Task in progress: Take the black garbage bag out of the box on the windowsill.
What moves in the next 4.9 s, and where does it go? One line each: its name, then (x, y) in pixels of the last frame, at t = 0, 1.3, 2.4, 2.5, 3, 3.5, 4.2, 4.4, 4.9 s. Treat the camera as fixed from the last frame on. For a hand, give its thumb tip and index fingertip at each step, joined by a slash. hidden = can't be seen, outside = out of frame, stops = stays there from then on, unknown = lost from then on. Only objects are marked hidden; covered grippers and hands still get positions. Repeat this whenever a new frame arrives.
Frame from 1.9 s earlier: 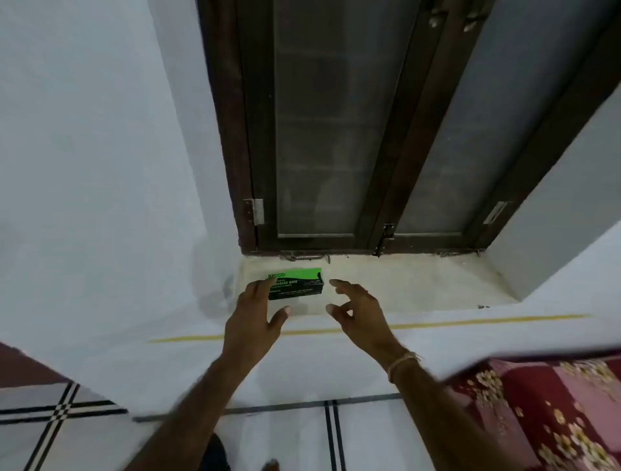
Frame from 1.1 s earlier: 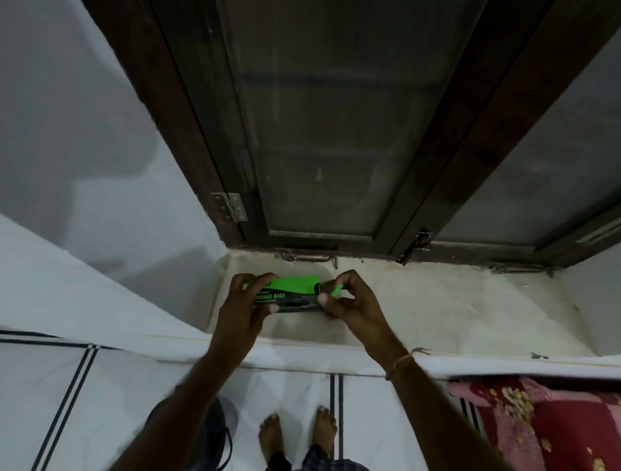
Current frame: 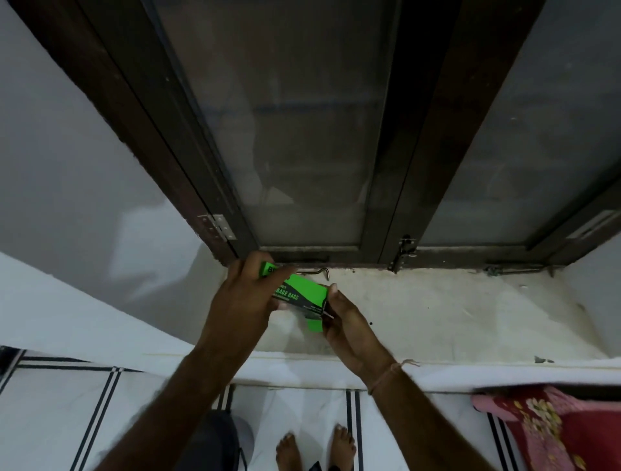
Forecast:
green and black garbage bag box: (294, 289) (267, 303) stops
roll of black garbage bags: hidden (312, 301) (253, 360) (249, 365) (227, 380) (220, 387) (204, 383) stops
single black garbage bag: hidden hidden (286, 358) (287, 359) (265, 379) (258, 384) (264, 378) (276, 373) (271, 380)
left hand: (278, 307)/(287, 271) (307, 299)/(306, 290) (255, 321)/(274, 315) (250, 323)/(269, 316) (234, 345)/(256, 333) (215, 344)/(246, 337) (208, 349)/(237, 338) (208, 351)/(237, 342) (211, 350)/(242, 342)
right hand: (334, 288)/(311, 288) (327, 303)/(329, 299) (257, 323)/(266, 325) (271, 318)/(271, 331) (248, 339)/(250, 342) (250, 336)/(249, 339) (255, 339)/(252, 338) (277, 338)/(269, 334) (265, 342)/(259, 339)

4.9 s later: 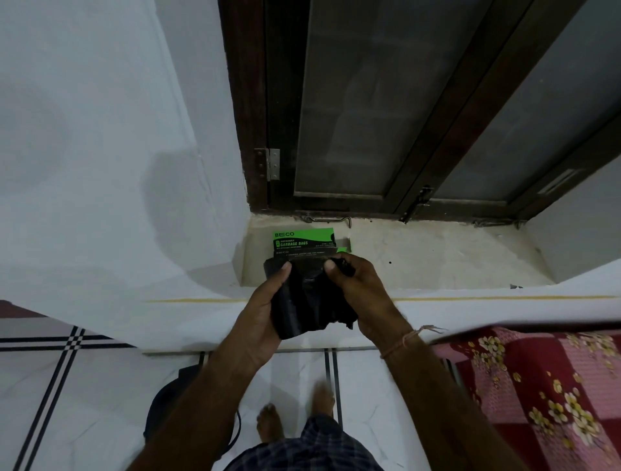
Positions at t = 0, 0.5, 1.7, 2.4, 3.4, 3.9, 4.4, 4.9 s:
green and black garbage bag box: (305, 242) (305, 242) (305, 242) (305, 242) (319, 243) (327, 240) (327, 242) (324, 245)
roll of black garbage bags: (282, 298) (290, 299) (320, 283) (306, 251) (361, 245) hidden hidden hidden
single black garbage bag: (334, 295) (333, 296) (355, 275) (388, 260) (396, 275) (385, 270) (377, 265) (384, 255)
left hand: (290, 264)/(310, 261) (288, 261)/(313, 259) (322, 248)/(332, 248) (301, 224)/(305, 227) (320, 254)/(310, 232) (335, 249)/(311, 233) (334, 252)/(314, 232) (322, 261)/(307, 236)
right hand: (328, 263)/(318, 263) (317, 261)/(314, 271) (338, 247)/(336, 252) (363, 242)/(356, 238) (373, 243)/(365, 238) (363, 240)/(355, 229) (357, 248)/(365, 231) (361, 241)/(365, 224)

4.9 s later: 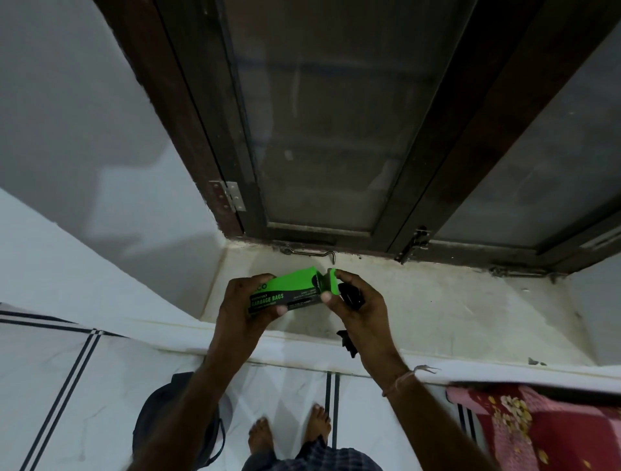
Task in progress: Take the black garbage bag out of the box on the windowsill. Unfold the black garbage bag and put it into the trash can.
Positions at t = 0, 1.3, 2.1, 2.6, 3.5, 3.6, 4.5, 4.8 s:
single black garbage bag: (349, 313) (352, 312) (340, 325) (136, 458) outside outside outside outside
left hand: (281, 309)/(269, 278) (285, 315)/(282, 284) (281, 317)/(257, 283) (135, 440)/(150, 425) outside outside outside outside
right hand: (325, 293)/(333, 272) (330, 293)/(331, 292) (324, 299)/(334, 297) (147, 396)/(124, 410) outside outside outside outside

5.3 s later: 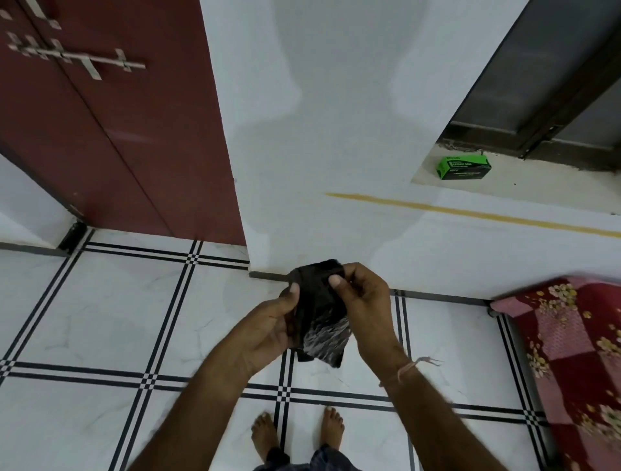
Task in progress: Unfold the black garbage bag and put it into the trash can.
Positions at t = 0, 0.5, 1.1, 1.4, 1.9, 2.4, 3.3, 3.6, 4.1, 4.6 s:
single black garbage bag: (319, 311) (308, 296) (318, 306) (324, 324) (313, 313) (311, 300) (310, 312) (301, 313) (301, 336) (302, 309)
left hand: (299, 283)/(320, 292) (311, 277)/(310, 287) (259, 290)/(265, 287) (324, 290)/(335, 295) (312, 279)/(324, 289) (268, 280)/(292, 285) (253, 294)/(274, 296) (243, 296)/(262, 300) (251, 298)/(264, 309) (259, 295)/(272, 298)
right hand: (333, 279)/(331, 283) (313, 288)/(317, 295) (359, 264)/(347, 285) (337, 247)/(328, 266) (307, 299)/(317, 304) (358, 280)/(343, 289) (376, 289)/(372, 290) (366, 286)/(355, 278) (340, 310)/(333, 317) (338, 292)/(329, 293)

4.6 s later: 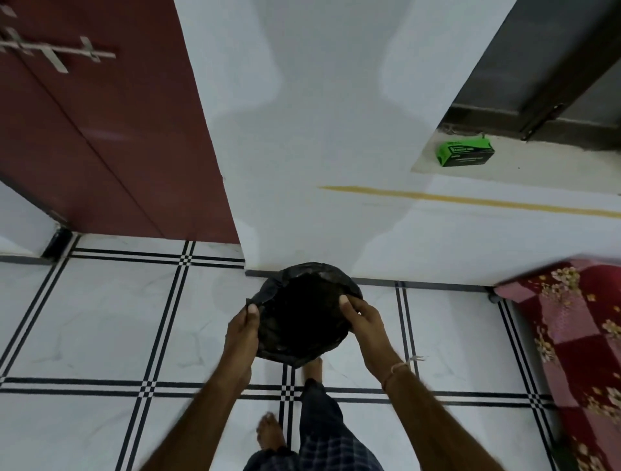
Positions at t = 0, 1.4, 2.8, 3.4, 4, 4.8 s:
single black garbage bag: (303, 315) (311, 321) (310, 313) (308, 319) (312, 313) (309, 303)
left hand: (256, 302)/(270, 304) (297, 316)/(301, 320) (273, 308)/(286, 305) (285, 303)/(291, 303) (293, 299)/(297, 300) (278, 291)/(282, 285)
right hand: (341, 295)/(331, 295) (342, 296)/(327, 299) (350, 302)/(341, 303) (334, 309)/(332, 313) (309, 309)/(316, 297) (337, 287)/(330, 282)

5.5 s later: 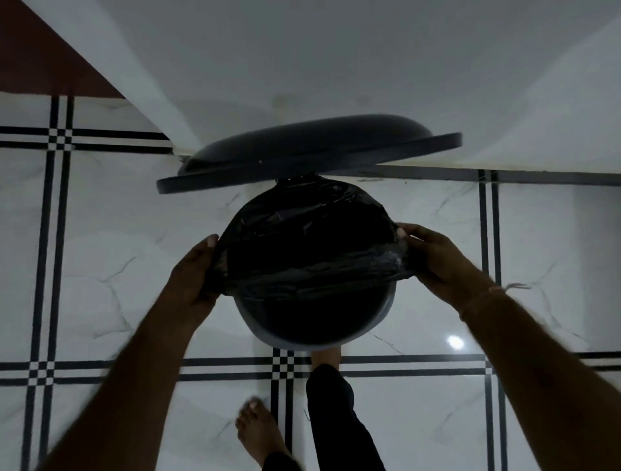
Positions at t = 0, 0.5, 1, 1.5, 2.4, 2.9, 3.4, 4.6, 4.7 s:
single black garbage bag: (310, 243) (311, 258) (314, 266) (312, 262) stops
left hand: (221, 236)/(231, 242) (224, 304)/(241, 307) (244, 325)/(252, 327) (262, 328)/(261, 328) (237, 290)/(243, 298) (232, 290)/(246, 310) (228, 288)/(249, 290) (243, 308)/(263, 303) (254, 312)/(262, 305)
right hand: (398, 235)/(386, 230) (406, 259)/(403, 275) (402, 307)/(384, 312) (376, 332)/(351, 333) (408, 272)/(386, 278) (291, 265)/(303, 253) (306, 275)/(310, 267) (405, 286)/(379, 288) (397, 292)/(379, 289)

